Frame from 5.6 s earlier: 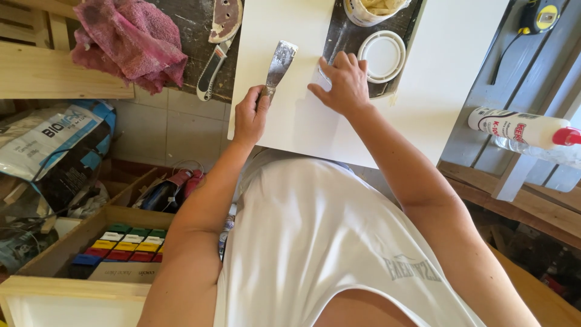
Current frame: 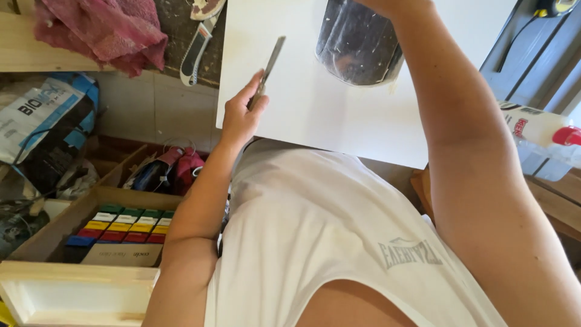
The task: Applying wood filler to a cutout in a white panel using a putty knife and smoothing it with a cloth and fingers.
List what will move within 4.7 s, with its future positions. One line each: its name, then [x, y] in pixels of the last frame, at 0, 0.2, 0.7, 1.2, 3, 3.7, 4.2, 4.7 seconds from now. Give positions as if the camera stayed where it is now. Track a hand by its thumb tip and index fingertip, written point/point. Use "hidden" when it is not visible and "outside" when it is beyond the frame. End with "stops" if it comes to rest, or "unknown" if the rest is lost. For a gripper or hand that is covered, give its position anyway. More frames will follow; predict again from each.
metal putty knife: [266, 74] [260, 57] [267, 72] [288, 107] hidden [163, 69] stops
white panel with cutout: [350, 95] [350, 95] [350, 95] [350, 95] [350, 95] [350, 95] [355, 123] [376, 122]
white wood filler tub: hidden hidden [310, 100] [312, 130] hidden outside hidden hidden
round white tub lid: hidden hidden [316, 128] [313, 161] hidden hidden hidden hidden
left hand: [267, 101]/[260, 76] [276, 92]/[267, 91] [303, 121]/[276, 106] [303, 156]/[288, 126] unknown

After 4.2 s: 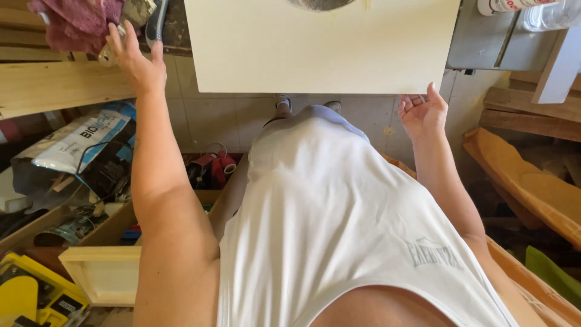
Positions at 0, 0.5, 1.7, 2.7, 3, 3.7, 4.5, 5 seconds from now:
white panel with cutout: [320, 36] [344, 27] [4, 50] [348, 45] [336, 42] [343, 22] [340, 34] [324, 30]
left hand: [157, 42]/[129, 23] [217, 62]/[193, 54] [58, 113]/outside [265, 109]/[268, 106] [270, 104]/[271, 100] [272, 80]/[277, 76] [131, 33]/[120, 26] unknown
right hand: [430, 84]/[418, 85] [476, 90]/[480, 84] [212, 43]/[215, 68] [484, 54]/[481, 94] [462, 48]/[468, 80] [452, 24]/[446, 58] [432, 34]/[453, 41] [356, 36]/[368, 24]

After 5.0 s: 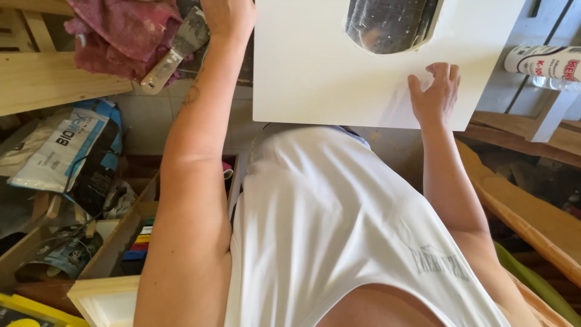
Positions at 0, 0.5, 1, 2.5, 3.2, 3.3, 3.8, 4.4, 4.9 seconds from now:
worn reddish sandpaper piece: [255, 15] [280, 26] [304, 37] [317, 51] [343, 57] [315, 40] [332, 59] [345, 56] [322, 57]
right hand: [415, 78]/[430, 70] [429, 58]/[460, 35] [409, 67]/[459, 25] [409, 66]/[461, 23] [407, 67]/[461, 23] [407, 66]/[461, 22] [408, 68]/[461, 23] [406, 67]/[461, 23] [407, 72]/[462, 22]

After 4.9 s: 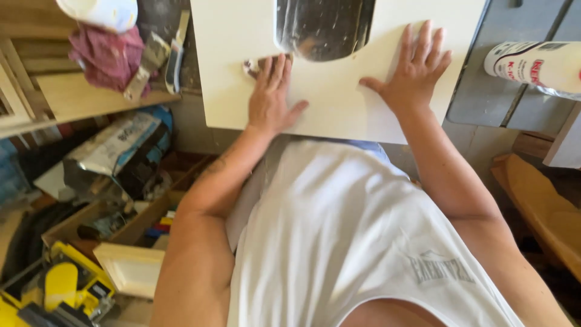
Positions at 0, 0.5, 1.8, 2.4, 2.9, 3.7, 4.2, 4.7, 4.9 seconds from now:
worn reddish sandpaper piece: [261, 66] [296, 73] [239, 37] [242, 29] [240, 7] outside outside [241, 17] [241, 27]
left hand: [312, 98]/[295, 57] [334, 112]/[323, 66] [291, 82]/[274, 38] [289, 70]/[278, 26] [293, 47]/[276, 1] [298, 14]/outside unknown
right hand: [360, 79]/[412, 22] [354, 88]/[408, 25] [359, 86]/[411, 26] [357, 85]/[412, 26] [358, 84]/[415, 25] [360, 83]/[415, 25] [361, 82]/[418, 25] [366, 81]/[417, 28] [414, 61]/[467, 37]

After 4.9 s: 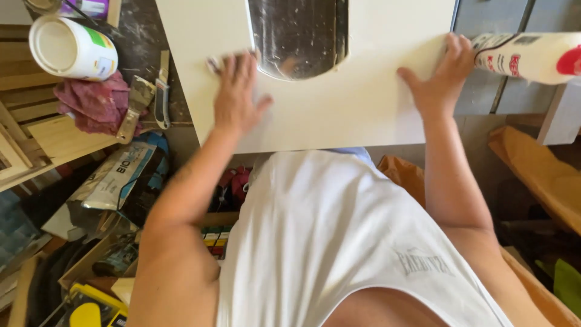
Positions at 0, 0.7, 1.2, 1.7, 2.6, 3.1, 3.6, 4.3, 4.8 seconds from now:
white panel with cutout: [307, 85] [343, 83] [330, 82] [347, 82] [345, 81] [348, 81] [300, 89] stops
worn reddish sandpaper piece: [223, 64] [304, 69] [295, 88] [309, 67] [314, 65] [311, 81] [319, 65] [319, 42] [324, 48]
left hand: [274, 94]/[252, 51] [349, 112]/[339, 68] [334, 133]/[329, 86] [349, 120]/[345, 71] [349, 114]/[345, 64] [354, 123]/[349, 72] [373, 101]/[356, 53] [379, 67]/[353, 22] [379, 72]/[353, 26]
right hand: [396, 66]/[444, 36] [405, 70]/[438, 52] stops

